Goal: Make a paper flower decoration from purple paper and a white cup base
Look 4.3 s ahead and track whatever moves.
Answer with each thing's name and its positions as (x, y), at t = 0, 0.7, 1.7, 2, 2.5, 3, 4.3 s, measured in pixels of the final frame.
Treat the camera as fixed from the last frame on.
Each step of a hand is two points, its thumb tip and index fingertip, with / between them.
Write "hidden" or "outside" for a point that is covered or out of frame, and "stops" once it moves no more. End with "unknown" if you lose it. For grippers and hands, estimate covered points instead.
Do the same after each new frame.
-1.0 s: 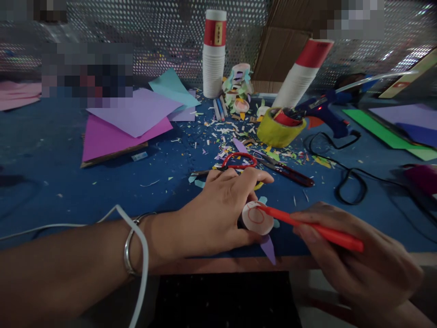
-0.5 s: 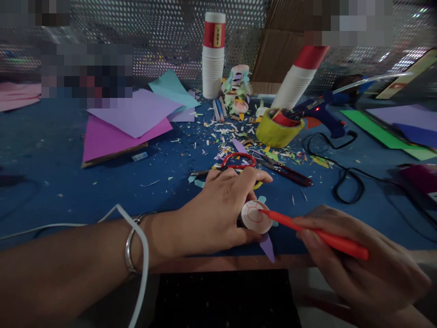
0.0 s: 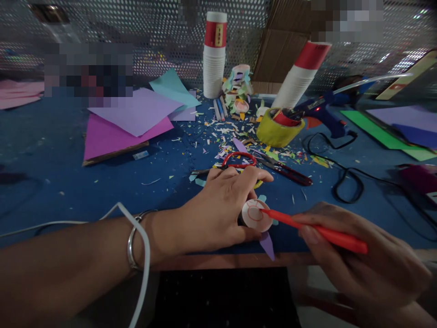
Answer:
orange-red marker pen: (314, 230) (316, 232) (297, 213) (296, 215) (296, 207) (289, 210) (293, 210)
right hand: (308, 225)/(296, 223) (310, 220)/(302, 223) (288, 209)/(285, 221) (286, 206)/(286, 223) (286, 198)/(283, 214) (280, 201)/(279, 213) (285, 202)/(280, 210)

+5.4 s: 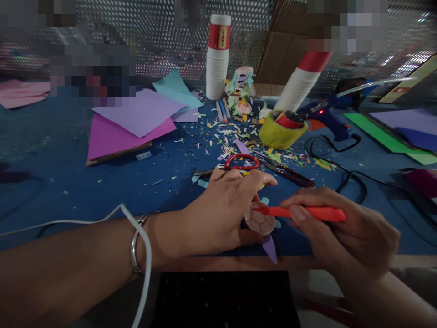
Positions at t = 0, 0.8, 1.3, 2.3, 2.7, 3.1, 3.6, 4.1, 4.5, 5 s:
orange-red marker pen: (299, 212) (309, 222) (305, 214) (316, 225) (302, 225) (312, 222) (310, 228) (311, 227) (319, 226) (307, 232)
right hand: (291, 205)/(286, 211) (302, 213)/(299, 223) (298, 204)/(291, 212) (305, 218)/(301, 220) (293, 217)/(283, 219) (303, 214)/(297, 218) (302, 217)/(290, 222) (301, 219)/(292, 221) (310, 216)/(304, 219) (298, 224)/(288, 226)

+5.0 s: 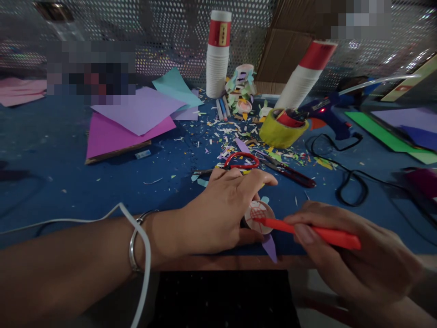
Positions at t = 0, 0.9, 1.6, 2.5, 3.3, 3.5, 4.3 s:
orange-red marker pen: (307, 231) (323, 228) (308, 222) (302, 226) stops
right hand: (298, 223)/(288, 225) (315, 218)/(302, 220) (299, 215)/(290, 215) (294, 220)/(281, 219) (292, 221)/(280, 220) (292, 221)/(280, 218) (292, 218)/(283, 223)

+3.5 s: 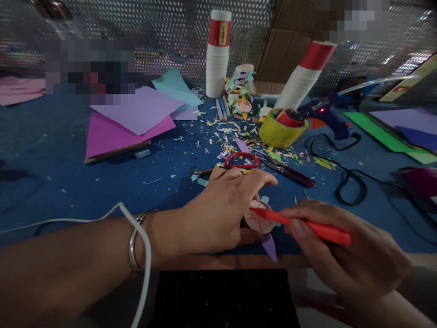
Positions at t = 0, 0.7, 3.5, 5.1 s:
left hand: (270, 239)/(274, 188) (274, 243)/(275, 188) (263, 242)/(273, 190) (268, 238)/(266, 203)

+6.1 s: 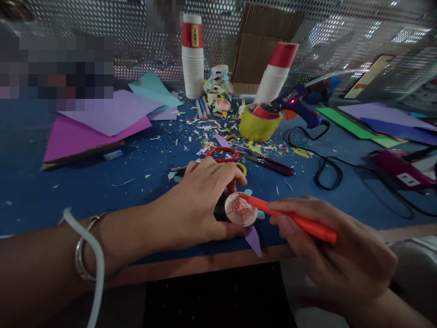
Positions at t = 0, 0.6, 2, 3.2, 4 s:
orange-red marker pen: (288, 217) (288, 220) (286, 142) (270, 142) (267, 145)
white cup base with blue and purple petals: (241, 210) (241, 209) (222, 162) (197, 105) (221, 102)
left hand: (251, 233)/(243, 189) (253, 230)/(245, 187) (218, 180)/(227, 128) (195, 120)/(193, 97) (217, 123)/(214, 113)
right hand: (281, 218)/(271, 210) (281, 223)/(271, 214) (277, 152)/(266, 137) (268, 142)/(255, 142) (261, 146)/(250, 146)

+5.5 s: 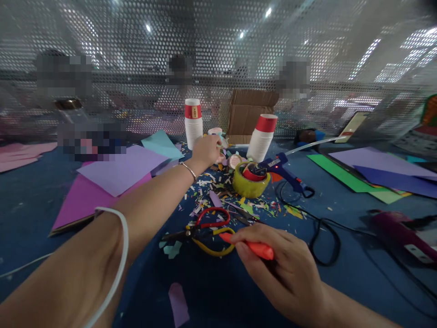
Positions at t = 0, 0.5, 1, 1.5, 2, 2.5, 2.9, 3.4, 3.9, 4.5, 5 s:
orange-red marker pen: (247, 244) (247, 245) (244, 244) (257, 231) (250, 219) (248, 219) (247, 219) (248, 221) (251, 220) (233, 231) (259, 257)
white cup base with green and purple petals: (215, 132) (230, 141) (230, 137) (216, 152) (205, 231) (211, 230) (211, 243) (209, 231) (202, 254) (219, 308) (211, 301)
left hand: (225, 148)/(226, 145) (230, 145)/(231, 146) (227, 135)/(226, 139) (206, 150)/(213, 153) (193, 222)/(191, 226) (207, 236)/(205, 213) (217, 274)/(215, 212) (202, 234)/(202, 226) (199, 250)/(197, 256) (211, 317)/(220, 311) (224, 327)/(216, 279)
right hand: (241, 245)/(232, 248) (242, 248)/(232, 249) (239, 245)/(231, 248) (250, 236)/(238, 227) (237, 234)/(238, 221) (238, 230)/(236, 220) (236, 231)/(234, 221) (237, 234)/(235, 221) (240, 234)/(239, 217) (227, 244)/(222, 235) (256, 246)/(244, 248)

